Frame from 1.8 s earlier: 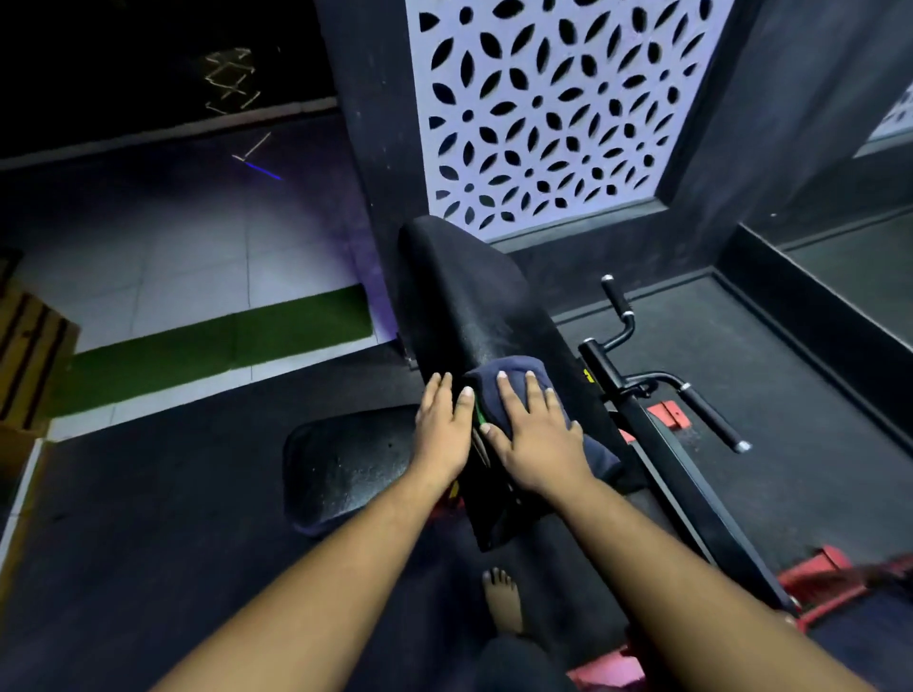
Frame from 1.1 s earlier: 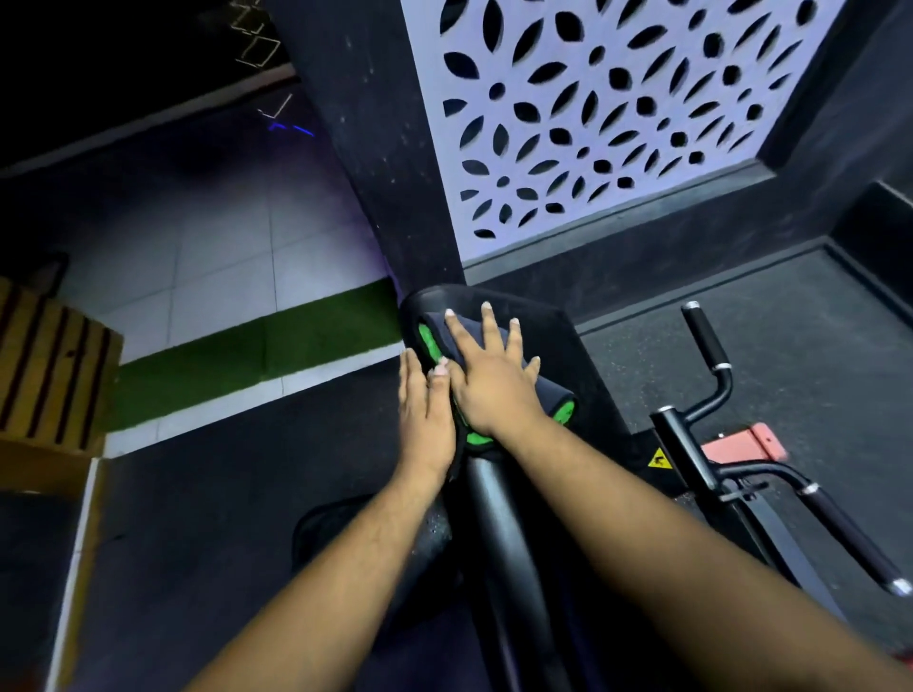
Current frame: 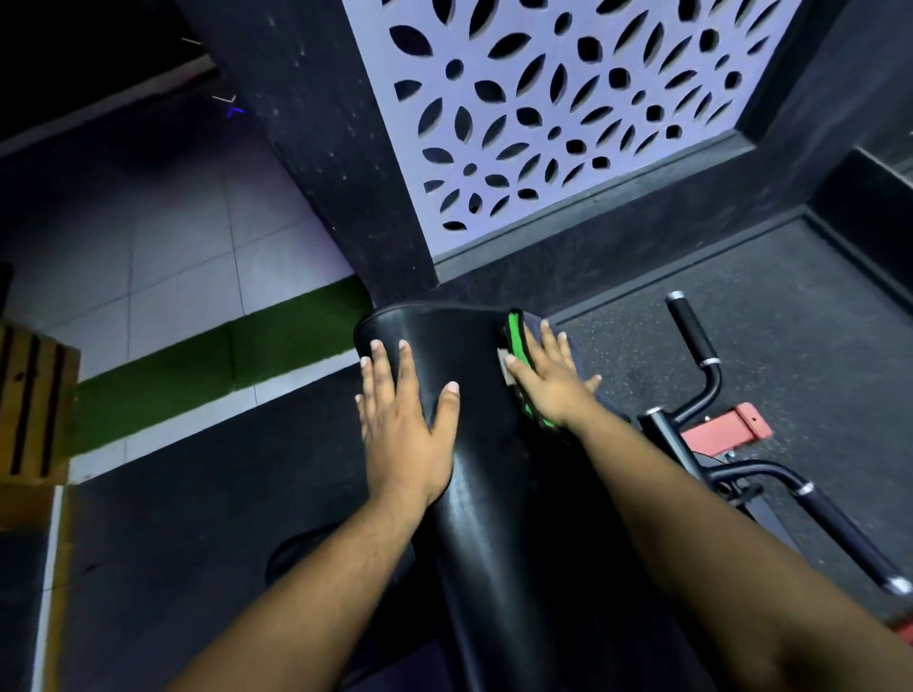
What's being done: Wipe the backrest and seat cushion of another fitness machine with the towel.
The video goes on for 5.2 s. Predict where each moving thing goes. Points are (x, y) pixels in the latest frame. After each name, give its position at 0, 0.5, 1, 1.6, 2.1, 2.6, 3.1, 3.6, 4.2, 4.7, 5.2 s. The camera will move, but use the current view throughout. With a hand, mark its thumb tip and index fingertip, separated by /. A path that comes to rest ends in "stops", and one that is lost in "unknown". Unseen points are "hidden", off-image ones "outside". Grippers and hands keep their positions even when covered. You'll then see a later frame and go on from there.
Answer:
grey towel with green trim: (542, 371) (541, 356) (536, 369) (547, 363) (526, 364) (518, 408) (505, 433) (536, 419) (589, 435) (584, 450) (609, 520)
left hand: (450, 386)/(400, 342) (446, 386)/(400, 341) (446, 382)/(393, 343) (446, 384)/(398, 342) (446, 381)/(395, 342) (445, 381)/(395, 342) (438, 384)/(384, 341) (451, 382)/(393, 343) (451, 389)/(395, 341) (450, 384)/(395, 341) (466, 431)/(405, 375)
right hand: (505, 357)/(519, 326) (519, 346)/(527, 314) (510, 364)/(514, 325) (510, 336)/(523, 313) (481, 355)/(476, 324) (489, 407)/(476, 362) (471, 450)/(453, 395) (513, 424)/(505, 380) (571, 421)/(574, 389) (559, 436)/(567, 396) (578, 502)/(585, 448)

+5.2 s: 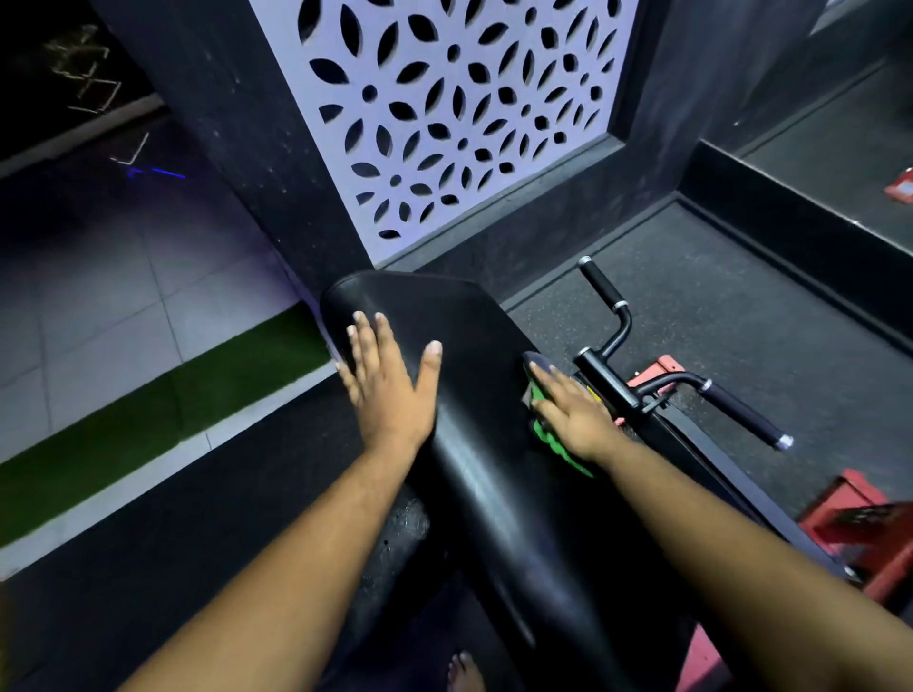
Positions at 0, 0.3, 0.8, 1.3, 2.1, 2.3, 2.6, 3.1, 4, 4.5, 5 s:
grey towel with green trim: (558, 414) (597, 450) (579, 466) (548, 486) (393, 327) (444, 405) (540, 543) (580, 512) (659, 540) (669, 559) (628, 494)
left hand: (431, 344)/(373, 315) (479, 386)/(417, 346) (470, 380)/(411, 345) (430, 385)/(385, 363) (358, 385)/(333, 367) (378, 429)/(350, 396) (466, 531)/(424, 462) (579, 551)/(516, 469) (590, 556)/(546, 475) stops
right hand: (531, 402)/(530, 366) (580, 464)/(566, 426) (577, 485)/(550, 442) (531, 502)/(498, 446) (352, 358)/(335, 348) (405, 435)/(385, 418) (500, 566)/(471, 504) (545, 511)/(526, 456) (649, 527)/(623, 490) (651, 520)/(638, 484) (610, 463)/(604, 438)

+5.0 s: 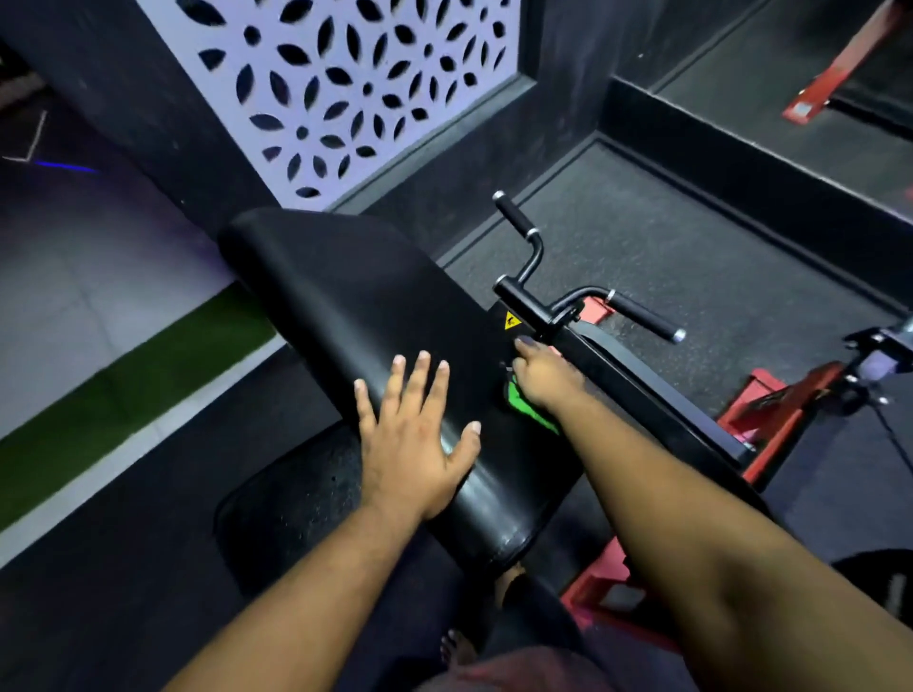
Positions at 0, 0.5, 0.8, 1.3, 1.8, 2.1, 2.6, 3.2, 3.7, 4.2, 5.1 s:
grey towel with green trim: (534, 390) (503, 369) (554, 443) (496, 529) (395, 432) (371, 402) (315, 368) (229, 297) (269, 333) (244, 315) (391, 501)
left hand: (472, 423)/(441, 364) (476, 422)/(443, 361) (472, 419)/(441, 361) (372, 429)/(383, 361) (285, 362)/(315, 309) (273, 323)/(327, 292) (243, 283)/(310, 272) (219, 268)/(270, 276) (221, 278)/(264, 290) (204, 264)/(264, 281) (331, 455)/(418, 473)
right hand: (513, 363)/(512, 346) (485, 346)/(476, 328) (540, 423)/(512, 397) (429, 499)/(462, 446) (339, 400)/(385, 354) (327, 364)/(368, 332) (309, 331)/(354, 301) (231, 273)/(258, 302) (275, 335)/(294, 367) (257, 294)/(288, 313) (417, 484)/(472, 523)

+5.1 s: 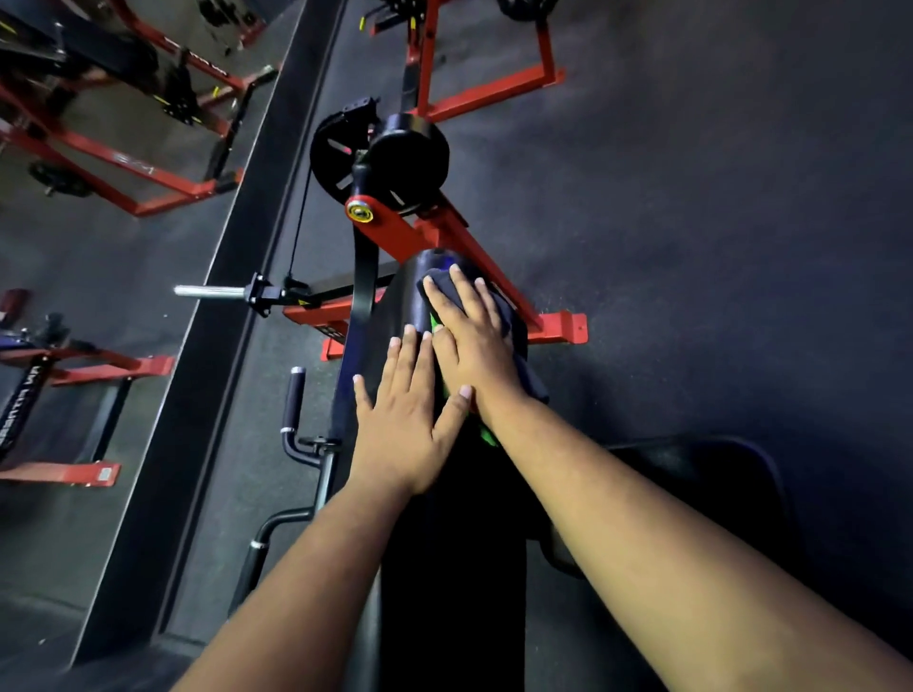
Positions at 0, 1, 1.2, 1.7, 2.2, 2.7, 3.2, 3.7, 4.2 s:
grey towel with green trim: (481, 350) (516, 395) (518, 390) (508, 402) (463, 383) (422, 632) outside outside outside
left hand: (465, 387)/(427, 329) (469, 378)/(435, 323) (467, 380)/(433, 323) (452, 491)/(412, 422) outside/(359, 602) outside/(271, 683) outside outside outside
right hand: (440, 331)/(427, 279) (500, 378)/(513, 336) (501, 354)/(511, 332) (488, 375)/(494, 333) (400, 369)/(396, 331) outside/(336, 646) outside outside (773, 678)/(745, 647)

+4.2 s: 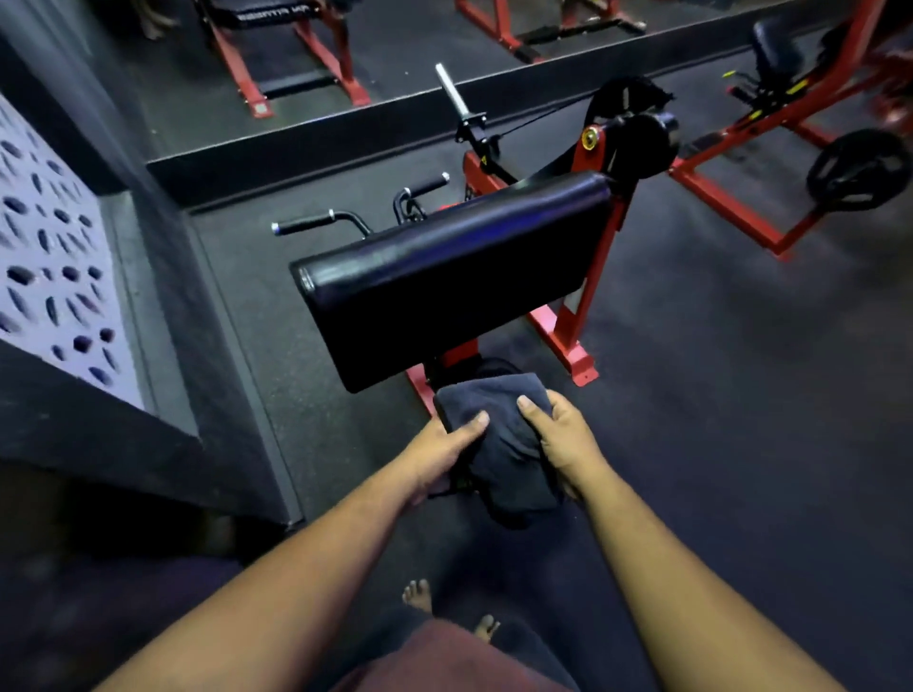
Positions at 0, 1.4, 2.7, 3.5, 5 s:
grey towel with green trim: (502, 439) (540, 424) (552, 431) (486, 401) (559, 434)
left hand: (490, 419)/(488, 405) (518, 456)/(491, 434) (518, 459)/(488, 435) (512, 477)/(468, 460) (515, 461)/(482, 445)
right hand: (520, 401)/(518, 400) (514, 438)/(510, 404) (534, 434)/(524, 408) (466, 414)/(453, 392) (532, 431)/(526, 404)

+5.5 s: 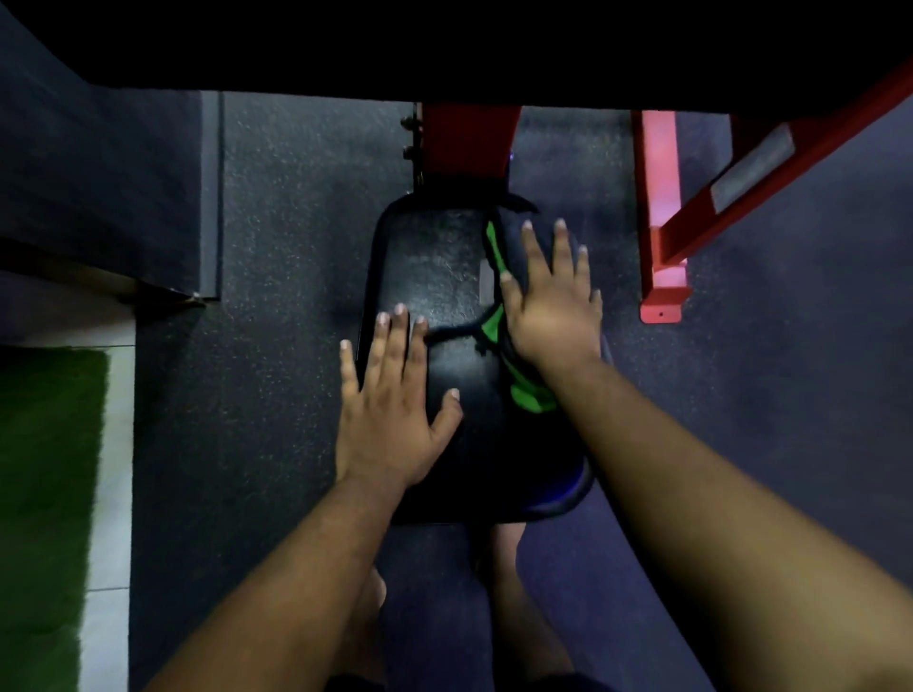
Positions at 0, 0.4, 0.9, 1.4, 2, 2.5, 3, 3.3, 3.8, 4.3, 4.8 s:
grey towel with green trim: (542, 311) (533, 317) (504, 272) (530, 302) (484, 281) (538, 317) (542, 378) (478, 391) (397, 347) (525, 481) (731, 635)
left hand: (449, 392)/(410, 321) (448, 395)/(409, 322) (450, 396)/(410, 328) (453, 395)/(414, 325) (448, 396)/(408, 326) (451, 397)/(410, 325) (441, 395)/(400, 322) (393, 424)/(357, 370) (332, 436)/(282, 380) (412, 494)/(371, 416) (697, 666)/(622, 551)
right hand: (505, 279)/(530, 228) (491, 283)/(510, 233) (451, 251)/(451, 202) (480, 298)/(487, 236) (430, 283)/(426, 226) (494, 284)/(508, 229) (491, 340)/(506, 283) (422, 392)/(425, 330) (341, 381)/(342, 351) (518, 518)/(459, 492) (662, 612)/(655, 502)

